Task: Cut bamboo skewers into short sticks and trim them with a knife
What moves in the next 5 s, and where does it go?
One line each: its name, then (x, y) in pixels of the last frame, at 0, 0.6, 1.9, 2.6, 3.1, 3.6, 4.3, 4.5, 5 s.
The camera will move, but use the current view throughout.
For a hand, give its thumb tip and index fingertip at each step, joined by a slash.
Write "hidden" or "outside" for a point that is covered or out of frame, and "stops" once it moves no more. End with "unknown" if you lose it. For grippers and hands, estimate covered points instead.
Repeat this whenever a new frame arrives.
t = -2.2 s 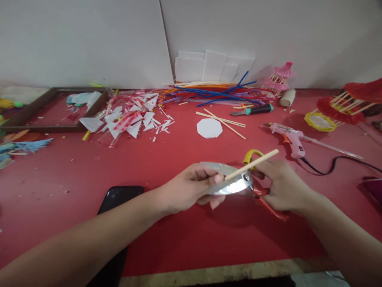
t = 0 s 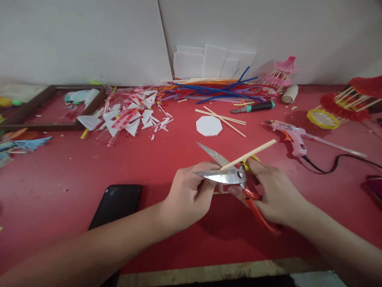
scissors with yellow and red handles: (240, 175) (240, 175) (241, 153) stops
bamboo skewer: (245, 157) (244, 157) (229, 169) (226, 167) (227, 173) (226, 174) (243, 162) (251, 167) (228, 162)
short bamboo stick: hidden hidden hidden hidden hidden hidden (216, 157) (215, 152) (223, 164)
left hand: (217, 176)/(228, 187) (215, 176)/(228, 189) (214, 174)/(214, 176) (217, 177)/(216, 179) (209, 186)/(215, 185) (212, 184)/(215, 186) (219, 158)/(221, 171) (217, 155)/(223, 154) (220, 166)/(225, 166)
right hand: (238, 188)/(249, 182) (244, 195)/(252, 185) (241, 178)/(233, 169) (234, 176)/(228, 174) (236, 181)/(234, 188) (235, 183)/(229, 186) (244, 164)/(239, 146) (248, 159)/(237, 154) (226, 168)/(221, 170)

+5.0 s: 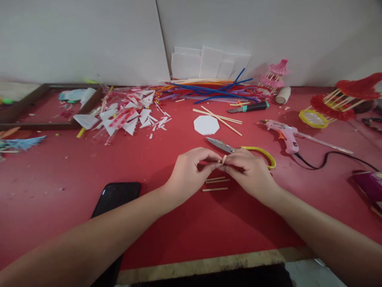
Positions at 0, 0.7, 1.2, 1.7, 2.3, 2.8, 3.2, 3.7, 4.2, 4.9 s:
right hand: (223, 165)/(218, 167) (222, 166)/(219, 170) (221, 166)/(219, 167) (226, 161)/(222, 160) (223, 162)/(220, 164) (223, 161)/(220, 164) (222, 161)/(220, 165) (224, 162)/(223, 168) (226, 163)/(224, 163) (254, 163)/(260, 160)

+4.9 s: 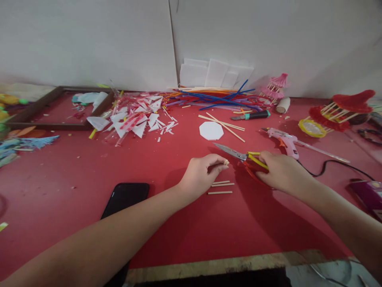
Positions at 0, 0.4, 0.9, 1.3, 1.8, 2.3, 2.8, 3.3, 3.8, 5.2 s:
scissors with yellow and red handles: (245, 157) (263, 167) (253, 168) (251, 166) (250, 165) (251, 163) (244, 157) (255, 158) (265, 144) (244, 169)
bamboo skewer: (227, 163) (226, 163) (229, 160) (229, 160) (229, 159) (229, 157) (219, 154) (225, 154) (240, 129) (223, 167)
short bamboo stick: (225, 163) (224, 164) hidden hidden hidden hidden (218, 160) (227, 168) (221, 174) hidden
left hand: (225, 166)/(228, 166) (222, 166)/(225, 165) (218, 168)/(226, 164) (216, 168)/(226, 163) (218, 168)/(225, 164) (224, 166)/(229, 161) (219, 160)/(219, 161) (228, 171)/(226, 174) (219, 173)/(223, 170) (220, 174)/(222, 171)
right hand: (257, 168)/(263, 166) (265, 178)/(270, 165) (254, 179)/(262, 164) (254, 177)/(261, 162) (257, 173)/(261, 164) (258, 171)/(265, 168) (240, 168)/(256, 164) (245, 173)/(265, 168) (250, 158)/(267, 161) (244, 181)/(252, 173)

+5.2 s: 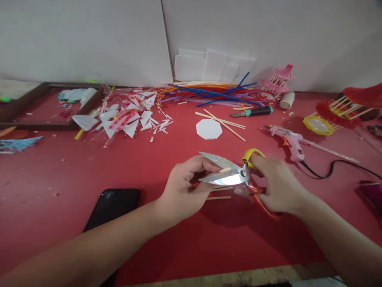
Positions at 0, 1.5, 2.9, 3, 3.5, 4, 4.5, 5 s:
left hand: (216, 180)/(218, 177) (212, 174)/(219, 171) (214, 182)/(226, 180) (209, 184)/(224, 179) (206, 178)/(223, 179) (214, 180)/(225, 185) (212, 180)/(224, 180) (207, 175)/(221, 173)
right hand: (244, 185)/(253, 178) (244, 184)/(249, 174) (250, 187)/(251, 181) (250, 189)/(250, 182) (247, 184)/(250, 177) (251, 184)/(252, 177) (253, 187)/(255, 180) (248, 185)/(250, 177)

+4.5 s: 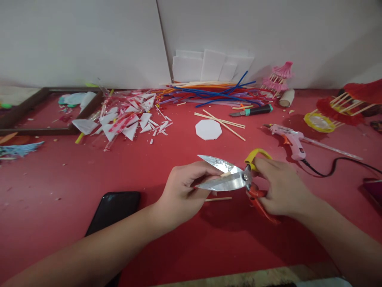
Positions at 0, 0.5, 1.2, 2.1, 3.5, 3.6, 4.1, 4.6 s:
scissors with yellow and red handles: (245, 178) (242, 172) (245, 173) (257, 156) (240, 178) (240, 179) (239, 178) (238, 175)
bamboo skewer: (222, 176) (219, 169) (221, 173) (238, 150) (220, 179) (222, 178) (220, 176) (219, 172)
left hand: (212, 182)/(224, 181) (208, 177)/(221, 174) (212, 182)/(226, 190) (238, 152)/(244, 165) (222, 189)/(225, 192) (222, 191)/(225, 192) (211, 187)/(221, 190) (215, 180)/(221, 184)
right hand: (254, 187)/(256, 180) (249, 185)/(251, 177) (252, 184)/(254, 178) (261, 172)/(272, 168) (244, 187)/(246, 177) (247, 189)/(249, 179) (246, 190)/(246, 180) (244, 190)/(246, 180)

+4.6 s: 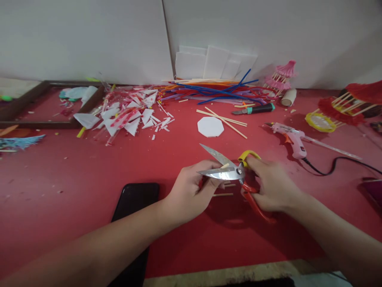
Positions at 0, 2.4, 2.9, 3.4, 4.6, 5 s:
scissors with yellow and red handles: (239, 171) (249, 152) (241, 166) (238, 170) stops
bamboo skewer: (221, 167) (227, 147) (220, 159) (221, 165) (223, 169) (223, 168)
right hand: (245, 186)/(248, 177) (252, 167)/(258, 162) (246, 180)/(252, 170) (243, 180)/(246, 171) (243, 180)/(252, 173) (241, 181)/(248, 171)

